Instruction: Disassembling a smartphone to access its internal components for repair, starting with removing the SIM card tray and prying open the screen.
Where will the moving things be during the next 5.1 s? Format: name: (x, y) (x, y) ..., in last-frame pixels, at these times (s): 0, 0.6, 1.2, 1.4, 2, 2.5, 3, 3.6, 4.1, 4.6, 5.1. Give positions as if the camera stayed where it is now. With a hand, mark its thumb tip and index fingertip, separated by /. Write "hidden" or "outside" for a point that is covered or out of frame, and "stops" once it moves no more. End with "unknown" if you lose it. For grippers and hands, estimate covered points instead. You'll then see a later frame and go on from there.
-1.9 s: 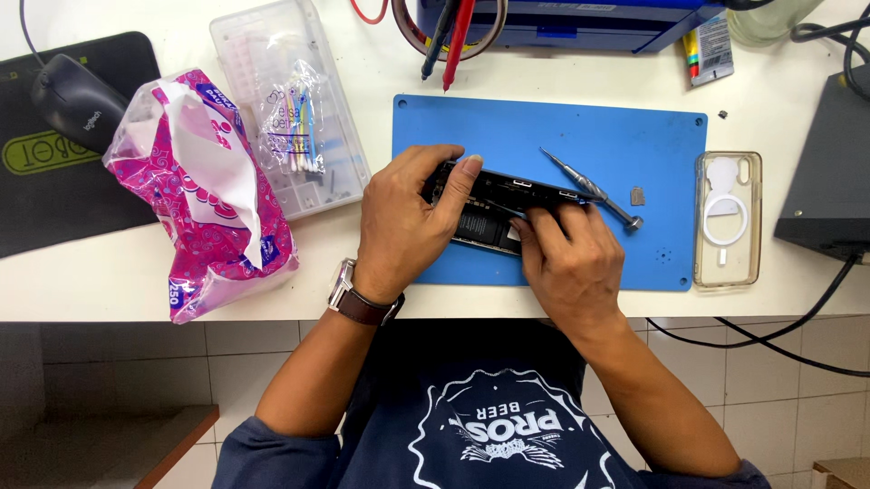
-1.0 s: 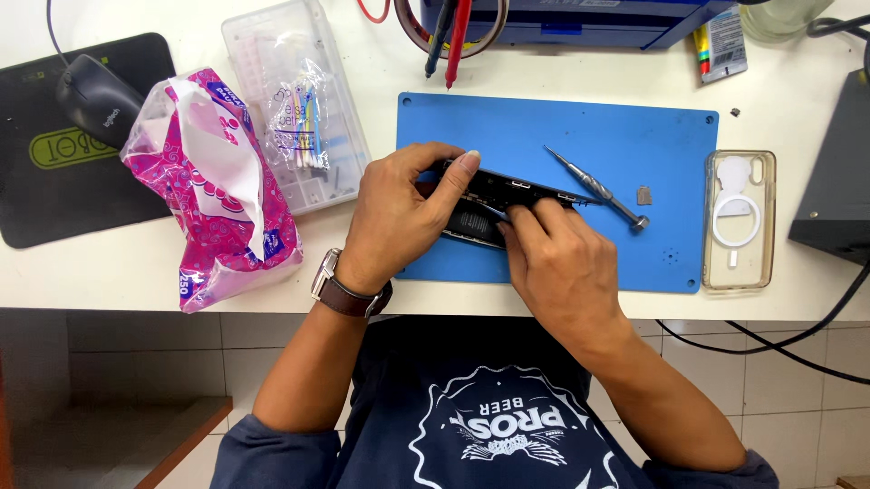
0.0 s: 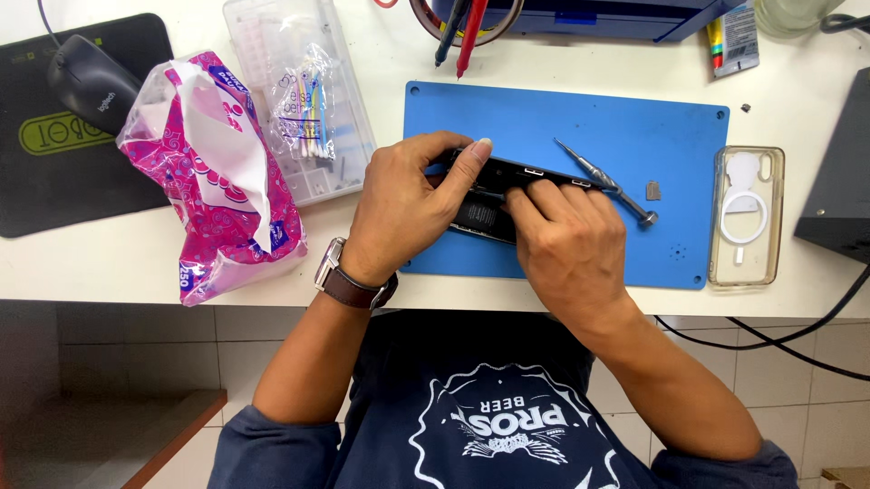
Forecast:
smartphone screen assembly: (525, 177) (527, 174) (532, 167) (534, 165) (534, 157) (527, 166) (525, 167) (526, 164) (524, 165) (522, 171) (524, 172)
dark tweezers: hidden hidden (498, 197) (499, 196) (613, 211) (618, 193) (612, 196) stops
left hand: (488, 139)/(481, 145) (486, 140)/(482, 149) (485, 138)/(484, 147) (486, 139)/(485, 144) (485, 148)/(487, 158) (462, 159)/(438, 142) (459, 191)/(456, 185) (459, 191)/(449, 181) (461, 210)/(469, 187) (454, 203)/(465, 175) (466, 213)/(467, 197)
right hand: (517, 196)/(514, 205) (517, 196)/(514, 202) (517, 193)/(512, 196) (514, 195)/(512, 196) (570, 180)/(623, 130) (571, 175)/(573, 172) stops

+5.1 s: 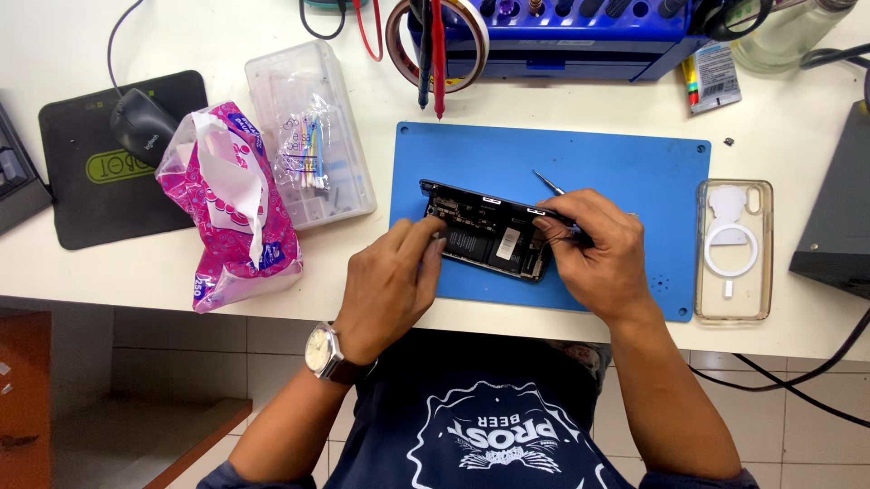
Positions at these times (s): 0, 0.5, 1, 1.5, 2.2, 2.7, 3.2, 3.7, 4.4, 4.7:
smartphone screen assembly: (495, 205) (511, 190) (508, 182) (507, 186) (529, 205) (523, 202) (519, 199) (516, 196) (540, 160) (539, 152)
dark tweezers: (575, 232) (582, 205) (578, 205) (577, 205) (650, 211) (642, 194) (640, 189) (630, 177) (663, 139) (663, 134)
left hand: (438, 241)/(441, 227) (410, 227)/(409, 201) (466, 243)/(451, 211) (469, 243)/(454, 208) (447, 184)/(440, 188) (445, 182)/(454, 187) (436, 178)/(455, 182) (435, 180)/(453, 181) (466, 160)/(470, 143) (463, 152)/(469, 129)
right hand: (539, 213)/(539, 210) (570, 200)/(572, 204) (560, 196)/(563, 200) (558, 197)/(559, 201) (607, 189)/(595, 197) (590, 200)/(598, 163) (599, 197)/(597, 167) (593, 188)/(597, 159) (629, 144)/(623, 126) (627, 140)/(622, 121)

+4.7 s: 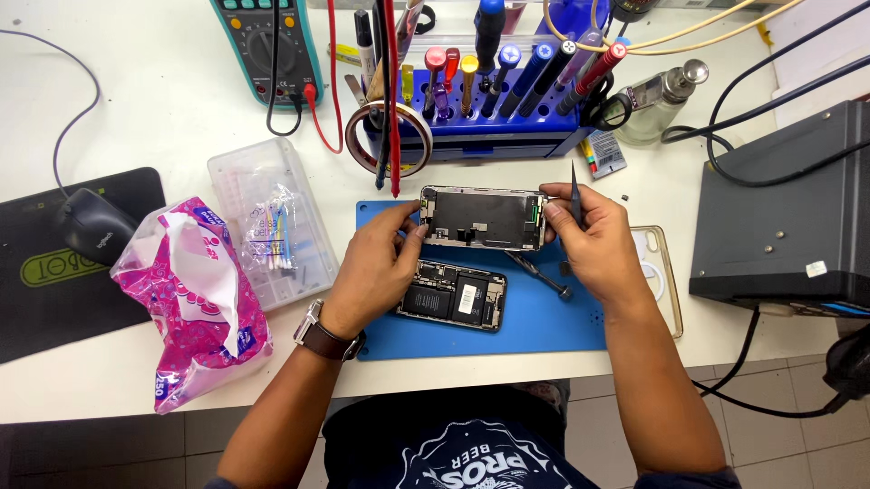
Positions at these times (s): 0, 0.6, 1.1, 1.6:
smartphone screen assembly: (483, 219) (478, 206) (473, 202) (472, 203)
dark tweezers: (575, 198) (568, 185) (543, 198) (530, 242)
right hand: (550, 204)/(543, 189) (543, 192)/(538, 178) (518, 211)/(525, 189) (513, 251)/(520, 230)

